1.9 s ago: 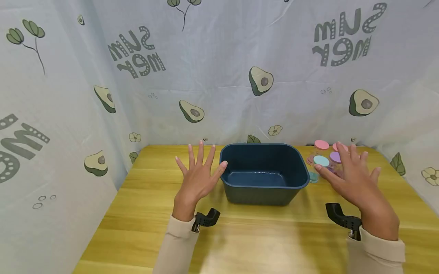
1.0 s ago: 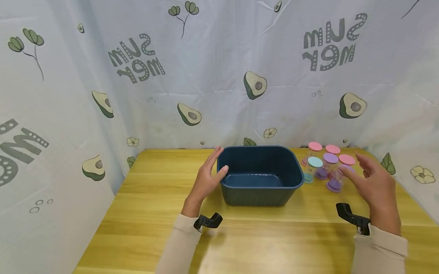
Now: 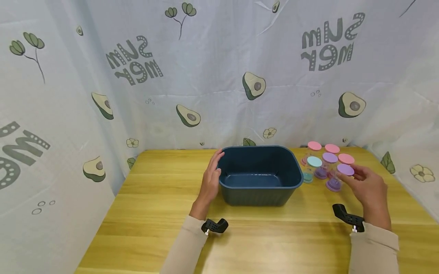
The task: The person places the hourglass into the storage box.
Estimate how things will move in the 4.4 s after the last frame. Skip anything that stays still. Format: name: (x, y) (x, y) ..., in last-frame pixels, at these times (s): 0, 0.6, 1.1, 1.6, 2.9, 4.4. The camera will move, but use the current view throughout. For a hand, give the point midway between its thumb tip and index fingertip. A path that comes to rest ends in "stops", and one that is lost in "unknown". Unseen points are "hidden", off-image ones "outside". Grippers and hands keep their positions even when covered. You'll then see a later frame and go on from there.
purple hourglass: (340, 177) (339, 175) (341, 175) (342, 170) (320, 150) (270, 168)
right hand: (355, 171) (352, 170) (356, 170) (358, 165) (334, 143) (279, 160)

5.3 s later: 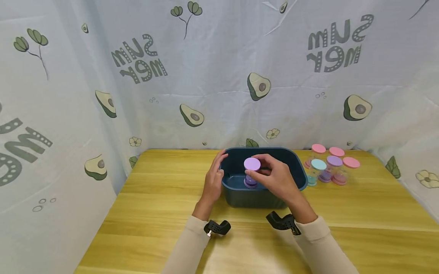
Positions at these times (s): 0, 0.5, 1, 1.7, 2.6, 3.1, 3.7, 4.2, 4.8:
purple hourglass: (251, 173) (244, 174) (241, 175) (241, 176) (240, 180) stops
right hand: (258, 167) (250, 168) (246, 172) (247, 175) (247, 180) (246, 181) (247, 179) (249, 173) (251, 165)

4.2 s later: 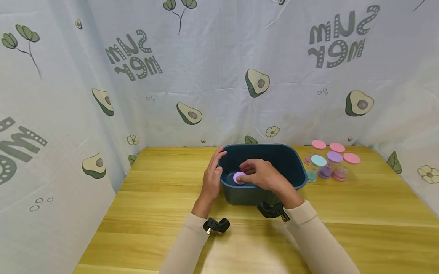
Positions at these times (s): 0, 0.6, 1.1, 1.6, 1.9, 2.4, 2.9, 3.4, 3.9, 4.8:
right hand: (247, 174) (249, 165) (250, 164) (263, 157) (274, 151) (300, 146) (320, 146) (332, 146) (333, 152) (328, 161)

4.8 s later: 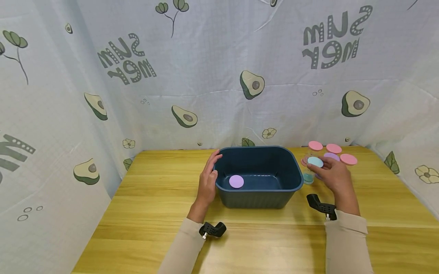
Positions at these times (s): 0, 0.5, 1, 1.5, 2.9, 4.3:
light blue hourglass: (311, 170) (311, 170) (311, 168) (314, 161) (322, 153) (301, 152)
right hand: (324, 162) (323, 165) (321, 162) (327, 154) (333, 144) (309, 144)

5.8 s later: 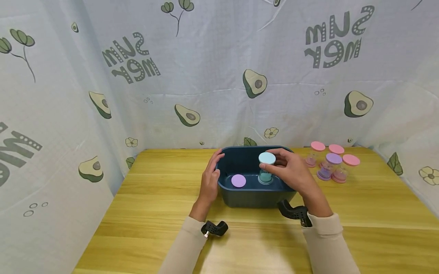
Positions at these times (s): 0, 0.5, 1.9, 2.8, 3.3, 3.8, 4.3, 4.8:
light blue hourglass: (266, 168) (264, 168) (261, 176) (261, 179) stops
right hand: (274, 160) (270, 160) (268, 172) (267, 177) (267, 179) (266, 181) (266, 180) (266, 177)

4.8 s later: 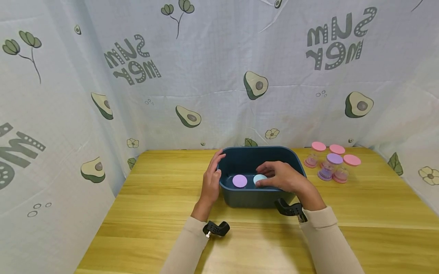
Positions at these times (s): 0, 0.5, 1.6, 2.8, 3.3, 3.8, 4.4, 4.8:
right hand: (265, 178) (266, 173) (280, 159) (317, 149) (333, 149) (343, 152) (349, 155) (347, 156)

